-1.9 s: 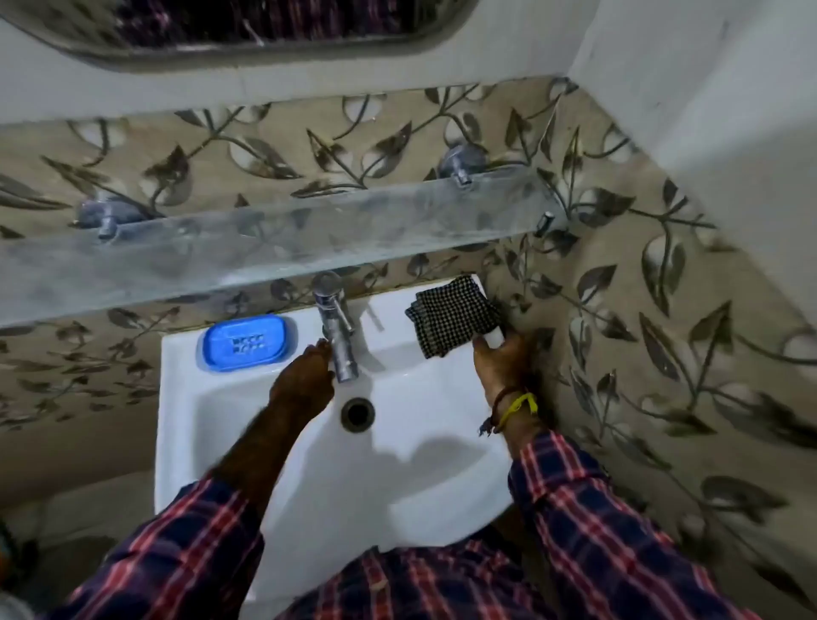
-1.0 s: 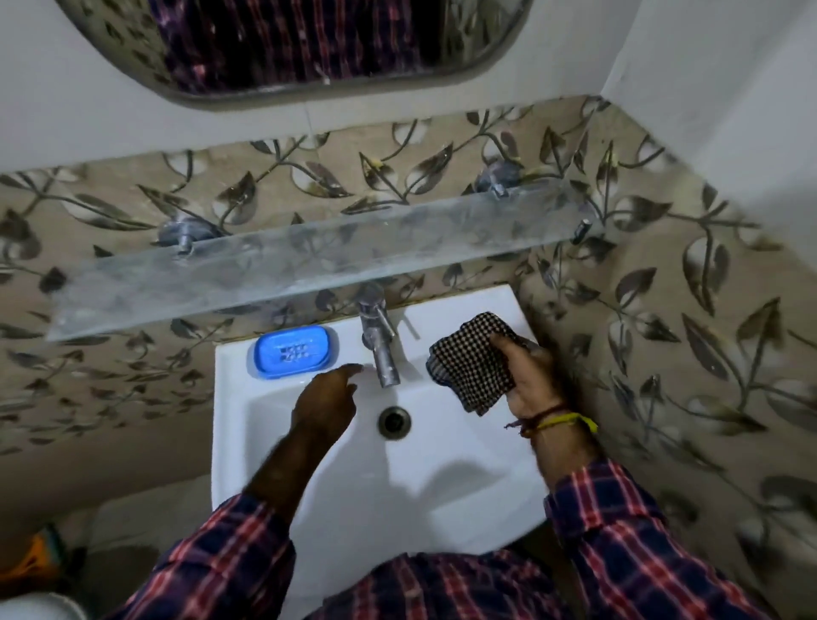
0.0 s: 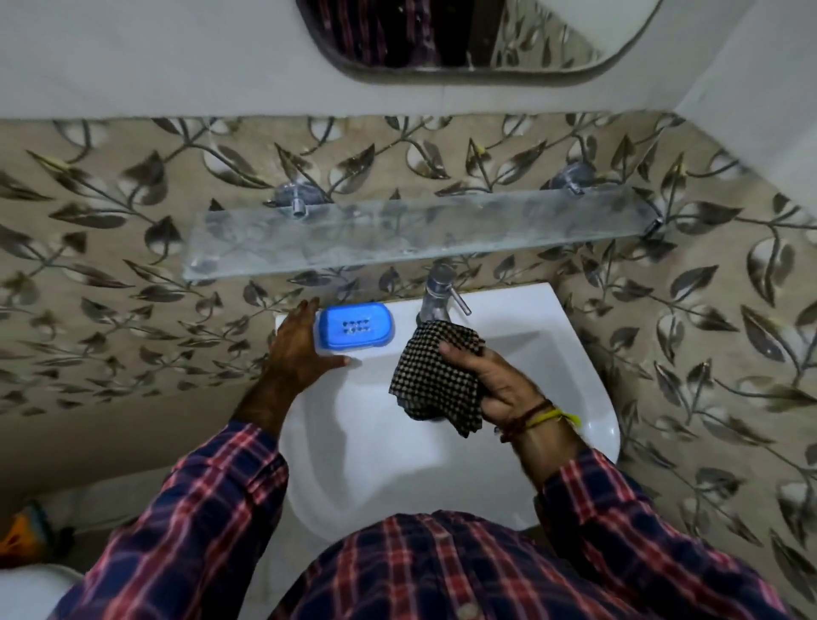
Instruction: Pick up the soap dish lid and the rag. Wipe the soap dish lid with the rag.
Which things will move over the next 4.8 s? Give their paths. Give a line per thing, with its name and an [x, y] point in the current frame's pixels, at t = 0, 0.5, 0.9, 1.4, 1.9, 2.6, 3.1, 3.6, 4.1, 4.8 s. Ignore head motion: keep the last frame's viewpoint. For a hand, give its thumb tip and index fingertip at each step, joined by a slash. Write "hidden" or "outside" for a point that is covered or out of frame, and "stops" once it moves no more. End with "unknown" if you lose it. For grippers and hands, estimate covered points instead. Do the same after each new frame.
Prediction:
blue slotted soap dish lid: [355, 326] [358, 325] [358, 320] [423, 338] [432, 330] [450, 367] [442, 365] [455, 371] [442, 364] [442, 356]
black and white checkered rag: [438, 376] [459, 369] [458, 365] [464, 381] [508, 358] [480, 329] [467, 347] [479, 334] [468, 372] [475, 397]
left hand: [351, 364]/[309, 305] [365, 354]/[331, 303] [367, 343]/[338, 294] [454, 369]/[424, 300] [423, 277]/[430, 265] [422, 308]/[474, 322] [413, 305]/[462, 311] [419, 317]/[472, 319] [419, 310]/[460, 315] [416, 300]/[464, 311]
right hand: [439, 346]/[426, 343] [463, 347]/[441, 343] [459, 336]/[438, 337] [441, 360]/[438, 349] [483, 333]/[483, 322] [458, 324]/[462, 310] [453, 351]/[451, 341] [461, 340]/[458, 324] [457, 381]/[450, 368] [477, 403]/[457, 394]

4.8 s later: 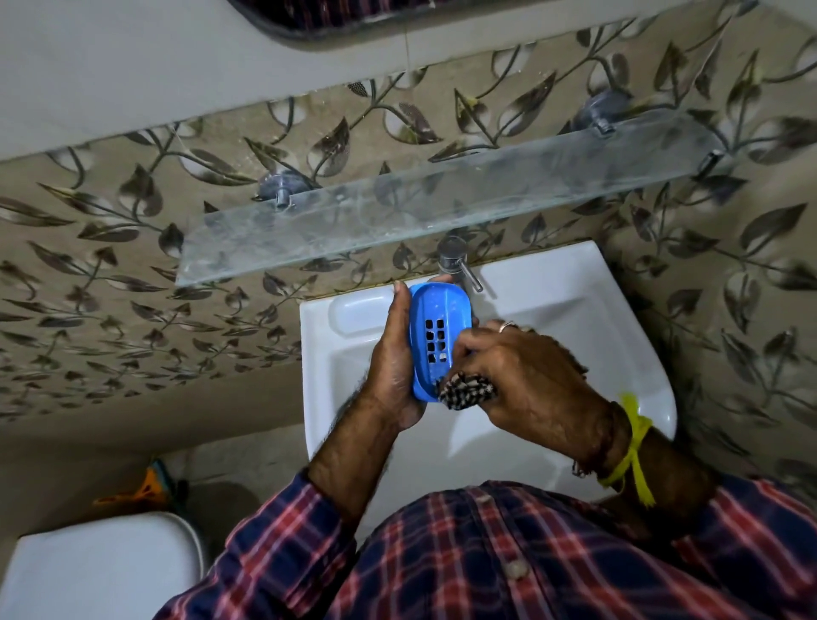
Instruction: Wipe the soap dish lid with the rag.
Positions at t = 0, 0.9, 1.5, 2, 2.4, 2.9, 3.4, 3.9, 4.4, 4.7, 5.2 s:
blue slotted soap dish lid: [439, 341] [423, 337] [432, 348] [427, 349] [439, 360] [428, 358] [432, 352] [432, 343] [423, 342] [424, 345] [406, 329]
black and white checkered rag: [466, 389] [450, 366] [448, 357] [444, 360] [454, 331] [431, 339] [452, 328] [452, 324] [454, 358] [454, 379] [474, 404]
left hand: [402, 285]/[460, 291] [383, 281]/[439, 285] [386, 293]/[445, 294] [382, 291]/[444, 292] [394, 300]/[451, 300] [390, 298]/[455, 303] [396, 293]/[445, 293] [400, 285]/[444, 289] [397, 284]/[432, 283] [398, 291]/[435, 286] [378, 287]/[414, 276]
right hand: [473, 393]/[449, 385] [455, 370]/[442, 354] [457, 362]/[441, 342] [455, 370]/[437, 341] [456, 340]/[453, 318] [447, 357]/[421, 314] [454, 343]/[454, 324] [451, 336]/[449, 320] [462, 365]/[445, 349] [457, 388]/[436, 374] [443, 399]/[431, 384]

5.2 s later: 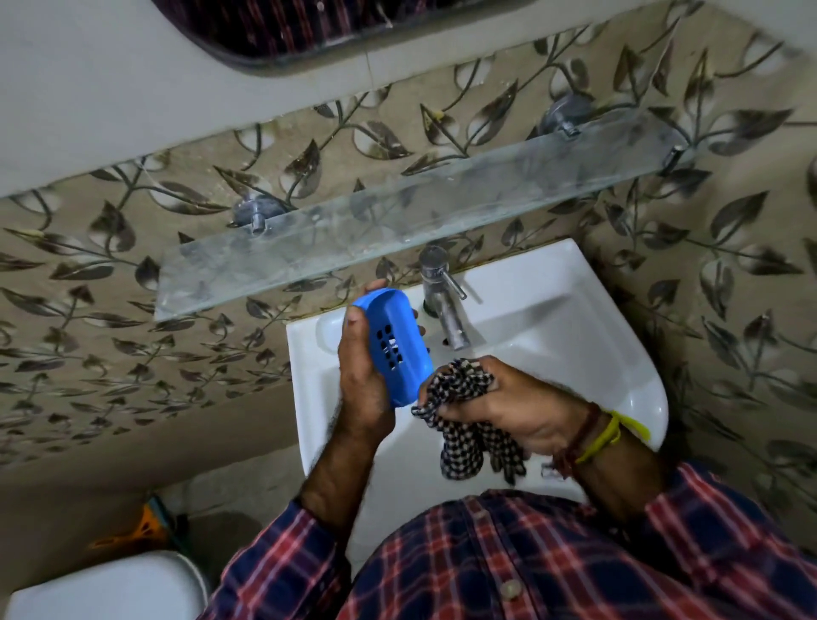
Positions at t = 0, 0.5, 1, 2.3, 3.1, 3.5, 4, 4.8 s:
blue slotted soap dish lid: [392, 346] [403, 352] [416, 363] [394, 384] [384, 358] [397, 370] [389, 352] [368, 363]
black and white checkered rag: [466, 415] [471, 329] [438, 317] [406, 359] [446, 358] [442, 344] [448, 343] [412, 355]
left hand: [360, 307]/[396, 292] [365, 305]/[405, 292] [393, 320]/[410, 297] [392, 371]/[401, 358] [386, 331]/[377, 323] [393, 342]/[385, 333] [380, 339]/[372, 329] [355, 362]/[352, 361]
right hand: [435, 413]/[422, 399] [455, 336]/[446, 316] [429, 330]/[439, 305] [439, 353]/[391, 332] [437, 356]/[421, 320] [439, 347]/[423, 308] [442, 342]/[429, 307] [436, 339]/[398, 321]

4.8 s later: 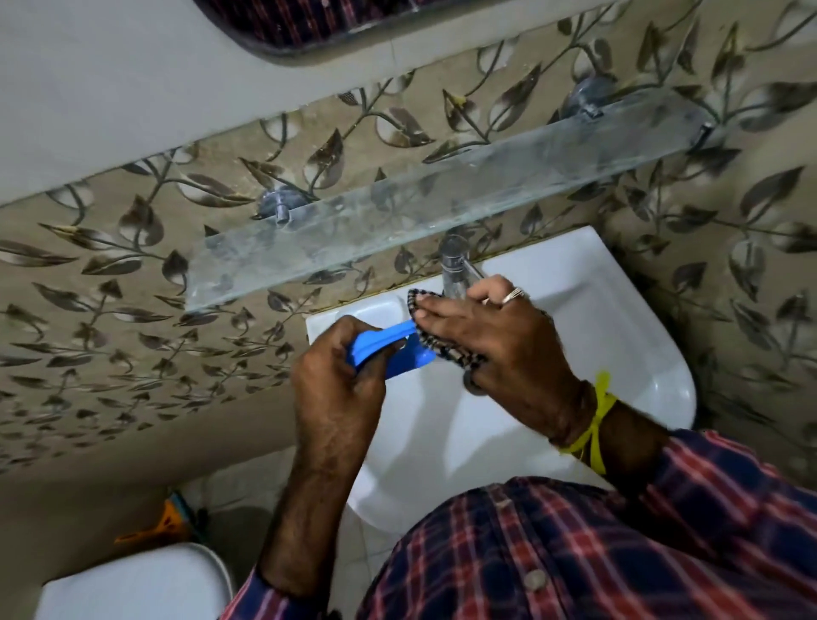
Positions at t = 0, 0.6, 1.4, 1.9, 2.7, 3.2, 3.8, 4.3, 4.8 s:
blue slotted soap dish lid: [397, 346] [410, 349] [404, 361] [422, 349] [386, 333] [397, 324] [424, 331] [385, 320] [406, 338]
black and white checkered rag: [442, 337] [447, 315] [448, 328] [438, 303] [446, 315] [477, 323] [451, 275] [450, 329] [482, 319]
left hand: [383, 347]/[382, 344] [405, 342]/[391, 354] [403, 330]/[394, 348] [423, 318]/[413, 313] [368, 307]/[352, 298] [375, 310]/[360, 301] [454, 358]/[405, 292] [425, 326]/[392, 294] [380, 323]/[428, 312]
right hand: [465, 321]/[427, 304] [462, 305]/[428, 280] [446, 323]/[421, 286] [444, 298]/[414, 267] [430, 319]/[417, 283] [456, 298]/[456, 281] [448, 282]/[443, 270] [445, 332]/[427, 305] [460, 286]/[466, 266]

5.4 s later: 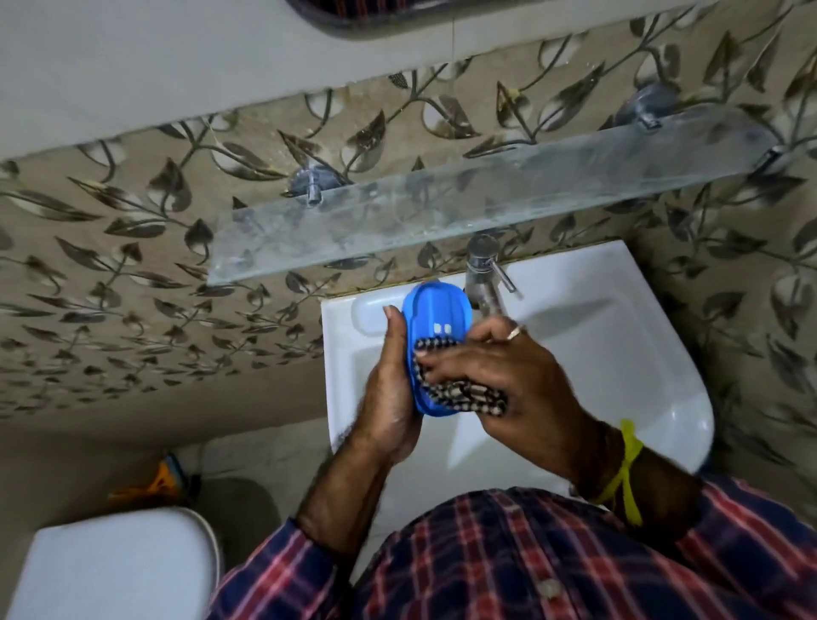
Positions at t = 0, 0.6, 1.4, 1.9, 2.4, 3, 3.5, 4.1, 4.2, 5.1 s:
blue slotted soap dish lid: [439, 345] [431, 328] [441, 344] [438, 351] [420, 336] [425, 326] [419, 339] [449, 360] [440, 363] [446, 379]
black and white checkered rag: [458, 386] [456, 397] [468, 358] [473, 323] [475, 357] [469, 381] [473, 380] [472, 306] [451, 331] [496, 338]
left hand: [390, 308]/[456, 320] [396, 283]/[465, 312] [405, 297]/[465, 311] [408, 304]/[458, 306] [383, 292]/[448, 301] [396, 299]/[436, 303] [380, 303]/[443, 318] [419, 317]/[464, 309] [402, 316]/[454, 313] [462, 345]/[448, 319]
right hand: [466, 383]/[429, 364] [452, 384]/[428, 376] [470, 346]/[447, 326] [474, 328]/[453, 295] [461, 355]/[457, 341] [432, 378]/[438, 352] [452, 392]/[447, 375] [457, 304]/[474, 306] [443, 336]/[446, 327] [480, 340]/[476, 327]

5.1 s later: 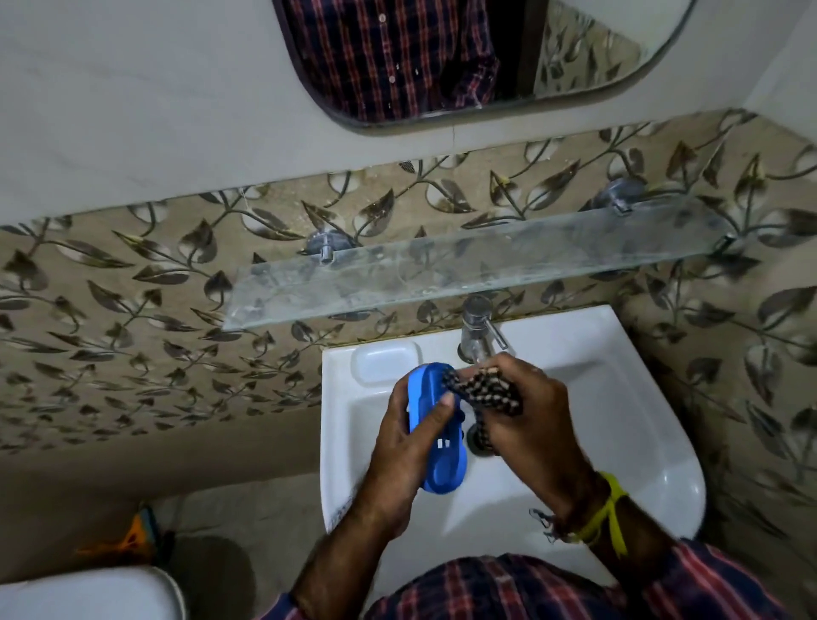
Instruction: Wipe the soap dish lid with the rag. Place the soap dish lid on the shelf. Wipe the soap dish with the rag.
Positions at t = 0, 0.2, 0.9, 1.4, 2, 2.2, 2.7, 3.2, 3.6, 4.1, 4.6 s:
blue slotted soap dish lid: [438, 428] [426, 427] [415, 434] [449, 390] [454, 262] [452, 259] [443, 260] stops
black and white checkered rag: [485, 390] [460, 418] [515, 441] [512, 449] [518, 387] [520, 395] [520, 409] [528, 424] [540, 420] [516, 430] [537, 459]
white soap dish: [383, 362] [383, 362] [383, 362] [383, 362] [383, 362] [383, 362] [383, 362] [388, 356] [438, 399] [543, 422] [603, 473]
left hand: [453, 395]/[442, 370] [415, 382]/[437, 381] [392, 402]/[429, 409] [490, 426]/[423, 364] [477, 295]/[431, 215] [472, 293]/[432, 215] [410, 368]/[390, 344] [394, 391]/[370, 343] [407, 426]/[428, 378] [491, 422]/[460, 364] [481, 388]/[499, 369]
right hand: [470, 392]/[467, 378] [449, 419]/[441, 408] [511, 407]/[497, 404] [512, 414]/[497, 407] [516, 351]/[505, 347] [516, 358]/[504, 353] [512, 375]/[504, 369] [519, 388]/[512, 383] [527, 387]/[532, 375] [483, 395]/[491, 385] [498, 419]/[500, 397]

